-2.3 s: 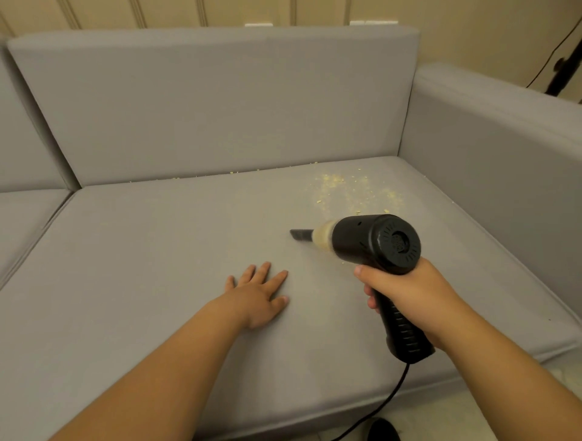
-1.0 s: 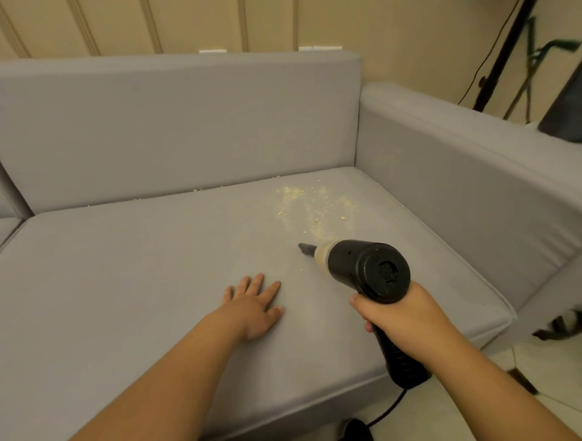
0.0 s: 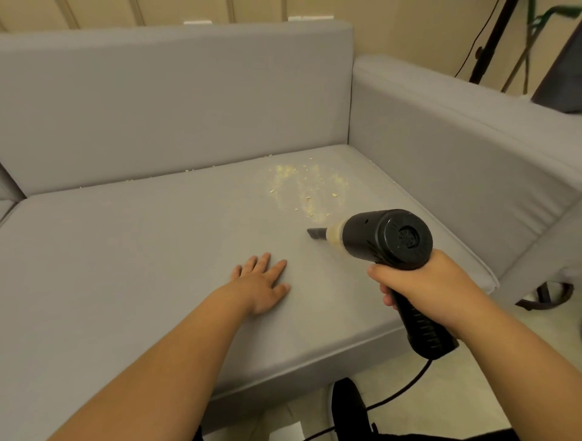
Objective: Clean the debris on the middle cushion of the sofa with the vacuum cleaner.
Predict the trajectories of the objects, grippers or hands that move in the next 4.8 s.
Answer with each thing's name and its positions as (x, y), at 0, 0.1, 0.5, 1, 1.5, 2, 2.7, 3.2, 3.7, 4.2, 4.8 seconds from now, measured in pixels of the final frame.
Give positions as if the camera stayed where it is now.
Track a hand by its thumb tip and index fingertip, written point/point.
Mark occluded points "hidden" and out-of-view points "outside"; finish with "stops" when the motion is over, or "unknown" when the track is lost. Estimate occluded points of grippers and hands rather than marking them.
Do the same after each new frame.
black handheld vacuum cleaner: (384, 242) (379, 244) (325, 213) (296, 195) (303, 160) (286, 141) (307, 150) (295, 153) (276, 157) (296, 159) (299, 168)
left hand: (287, 282)/(283, 258) (287, 283)/(283, 258) (282, 278)/(278, 254) (258, 270)/(256, 248) (262, 251)/(258, 232) stops
right hand: (372, 274)/(381, 286) (366, 274)/(374, 283) (312, 233)/(319, 239) (281, 209)/(290, 216) (289, 171)/(294, 175) (274, 152)/(280, 154) (295, 167)/(300, 168) (284, 170)/(289, 171) (267, 172)/(273, 176) (285, 177)/(290, 178) (286, 184)/(291, 185)

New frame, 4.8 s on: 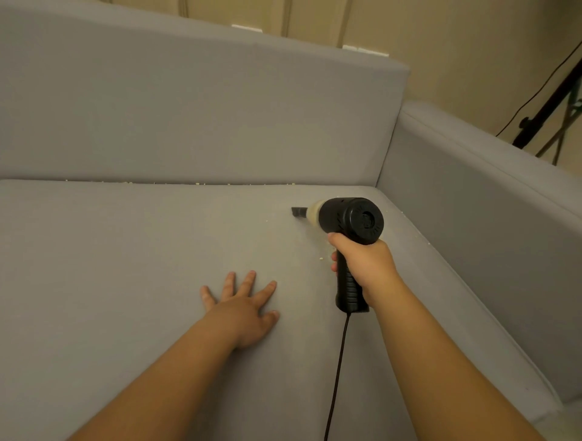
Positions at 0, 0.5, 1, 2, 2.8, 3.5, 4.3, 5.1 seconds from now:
black handheld vacuum cleaner: (348, 223) (340, 221) (346, 222) (354, 234) (368, 252) (434, 285) (423, 289) (427, 291)
left hand: (278, 308)/(274, 279) (278, 308)/(274, 279) (280, 310)/(274, 278) (280, 310)/(274, 279) (278, 310)/(274, 280) (294, 325)/(286, 293) (318, 324)/(310, 294) (317, 323)/(309, 293)
right hand: (330, 239)/(334, 241) (322, 240)/(326, 242) (329, 239)/(333, 241) (335, 256)/(338, 258) (342, 266)/(347, 269) (408, 313)/(409, 312) (403, 316)/(408, 321) (405, 317)/(407, 326)

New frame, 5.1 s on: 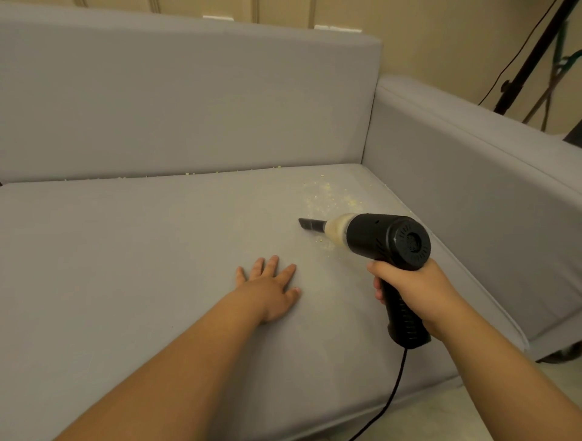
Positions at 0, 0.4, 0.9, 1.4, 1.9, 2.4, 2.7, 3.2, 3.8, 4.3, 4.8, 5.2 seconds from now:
black handheld vacuum cleaner: (387, 244) (363, 240) (347, 193) (360, 180) (358, 174) (333, 173) (352, 170) (373, 181) (371, 182) (369, 191) (369, 187) (365, 193)
left hand: (298, 285)/(292, 262) (298, 287)/(292, 262) (303, 274)/(295, 252) stops
right hand: (367, 268)/(372, 276) (344, 257)/(352, 265) (331, 209)/(334, 212) (342, 191)/(347, 193) (340, 183)/(346, 188) (318, 185)/(324, 189) (336, 185)/(342, 187) (356, 197)/(362, 198) (353, 195)/(360, 197) (350, 207)/(355, 211) (350, 203)/(354, 208) (346, 209)/(352, 212)

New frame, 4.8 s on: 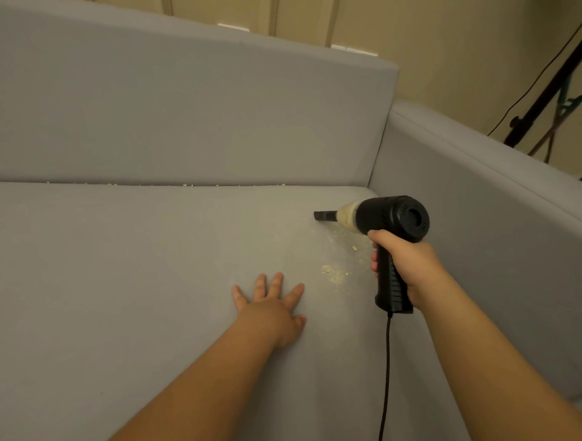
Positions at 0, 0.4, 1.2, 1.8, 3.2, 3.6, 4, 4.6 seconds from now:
black handheld vacuum cleaner: (390, 221) (385, 227) (413, 243) (399, 241) (419, 268) (440, 259) (412, 260) (425, 263)
left hand: (304, 312)/(301, 281) (304, 312)/(301, 281) (303, 313)/(299, 281) (303, 312)/(300, 281) (295, 343)/(291, 306) (298, 339)/(294, 303) stops
right hand: (368, 237)/(371, 241) (364, 244)/(369, 246) (387, 254)/(389, 258) (375, 252)/(377, 258) (396, 283)/(401, 293) (412, 265)/(418, 274) (395, 282)/(396, 291) (402, 274)/(406, 282)

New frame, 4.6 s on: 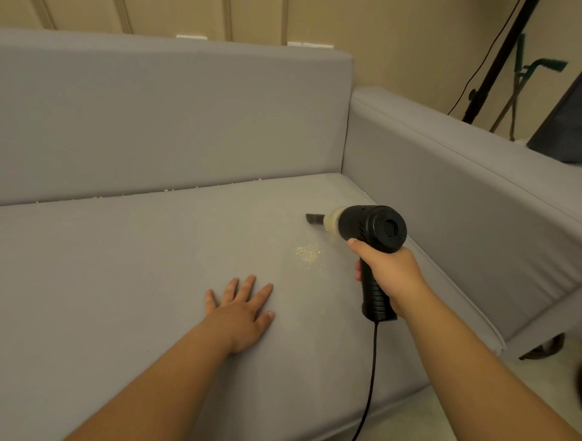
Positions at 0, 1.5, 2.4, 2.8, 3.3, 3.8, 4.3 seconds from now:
black handheld vacuum cleaner: (370, 231) (394, 236) (384, 233) (379, 235) (326, 227) (383, 264) (410, 285)
left hand: (272, 309)/(271, 281) (272, 308)/(270, 282) (272, 307)/(271, 281) (272, 307)/(270, 282) (272, 307)/(270, 281) (292, 316)/(286, 287) (318, 326)/(314, 295)
right hand: (351, 243)/(357, 250) (371, 251)/(376, 255) (363, 251)/(368, 254) (357, 256)/(363, 257) (309, 246)/(314, 251) (362, 287)/(368, 298) (382, 307)/(389, 314)

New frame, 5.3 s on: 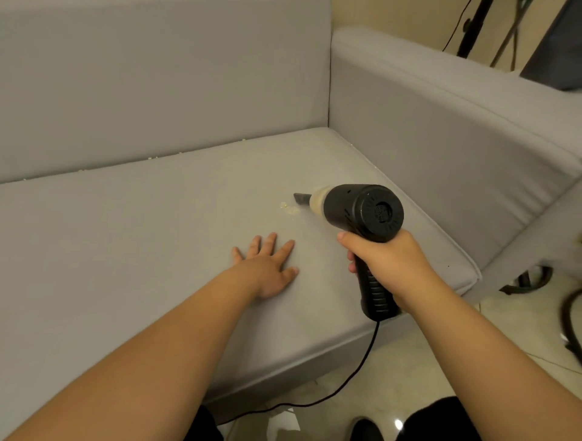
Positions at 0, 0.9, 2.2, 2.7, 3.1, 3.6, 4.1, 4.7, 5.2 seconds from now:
black handheld vacuum cleaner: (361, 216) (373, 219) (390, 230) (389, 207) (375, 208) (348, 214) (375, 152) (353, 125) (347, 144)
left hand: (296, 265)/(290, 239) (296, 266)/(291, 238) (295, 265)/(291, 239) (295, 265)/(290, 239) (296, 265)/(291, 238) (295, 266)/(290, 239) (306, 248)/(303, 224) (308, 246)/(305, 221) (307, 242)/(305, 219)
right hand: (339, 236)/(347, 244) (352, 244)/(359, 252) (373, 263)/(381, 273) (366, 223)/(375, 233) (354, 225)/(360, 233) (331, 233)/(343, 248) (353, 162)/(358, 171) (335, 136)/(341, 145) (330, 160)/(334, 164)

